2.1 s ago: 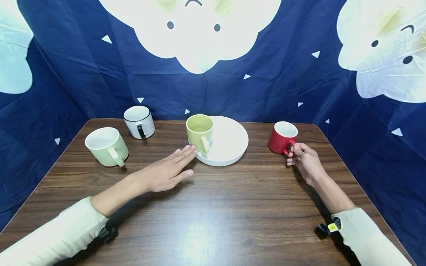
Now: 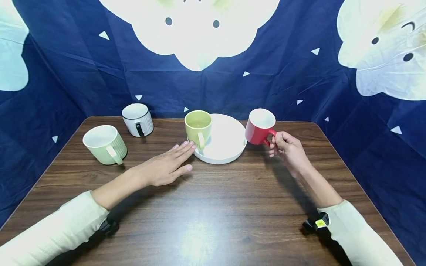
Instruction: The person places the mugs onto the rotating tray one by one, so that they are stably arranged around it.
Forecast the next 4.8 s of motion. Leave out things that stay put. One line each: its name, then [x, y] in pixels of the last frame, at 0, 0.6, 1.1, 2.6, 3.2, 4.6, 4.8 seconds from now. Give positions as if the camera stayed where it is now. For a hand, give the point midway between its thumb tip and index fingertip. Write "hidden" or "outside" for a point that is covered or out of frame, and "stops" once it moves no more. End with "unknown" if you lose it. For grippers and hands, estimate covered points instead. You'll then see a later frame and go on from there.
red mug: [260, 127] [250, 126] [245, 128] [232, 134] [229, 136] [224, 138] [224, 140]
right hand: [269, 139] [260, 139] [255, 139] [240, 144] [236, 142] [236, 137] [236, 137]

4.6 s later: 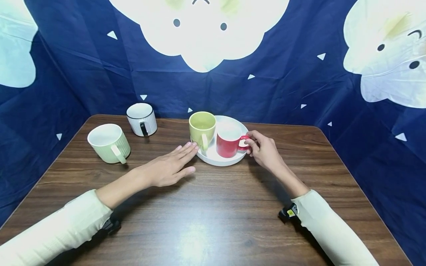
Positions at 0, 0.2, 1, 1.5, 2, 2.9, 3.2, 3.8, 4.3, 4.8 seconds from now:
red mug: [228, 140] [228, 142] [224, 143] [221, 144] stops
right hand: [240, 139] [240, 139] [236, 139] [233, 140] [232, 140] [242, 138] [241, 140] [241, 147] [240, 149] unknown

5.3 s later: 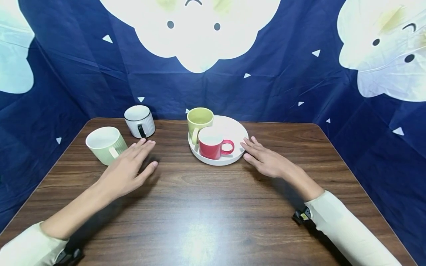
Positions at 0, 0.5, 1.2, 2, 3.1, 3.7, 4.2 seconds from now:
pale green ribbed mug: [106, 146] [106, 146] [106, 146] [108, 144] [106, 138] stops
left hand: [149, 154] [138, 150] [116, 136] [100, 137] [97, 132] [94, 130] [97, 136]

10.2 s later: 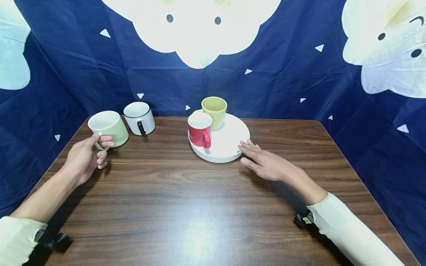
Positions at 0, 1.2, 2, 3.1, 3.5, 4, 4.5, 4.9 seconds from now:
pale green ribbed mug: [109, 129] [105, 132] [105, 135] [114, 141] [120, 141] [122, 142] [126, 142] [129, 141]
left hand: [97, 136] [96, 139] [91, 146] [96, 152] [101, 153] [103, 154] [106, 154] [110, 154]

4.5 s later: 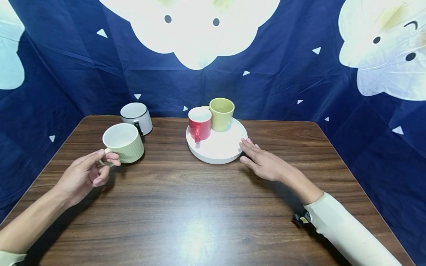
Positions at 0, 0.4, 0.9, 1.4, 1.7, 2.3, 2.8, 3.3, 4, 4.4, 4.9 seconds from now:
pale green ribbed mug: [123, 143] [126, 143] [131, 143] [135, 143] [138, 143] [140, 142] [141, 142] [145, 141] [156, 136] [161, 133] [164, 132]
left hand: [103, 156] [106, 155] [111, 155] [116, 156] [119, 156] [122, 155] [123, 155] [127, 154] [138, 150] [143, 146] [147, 144]

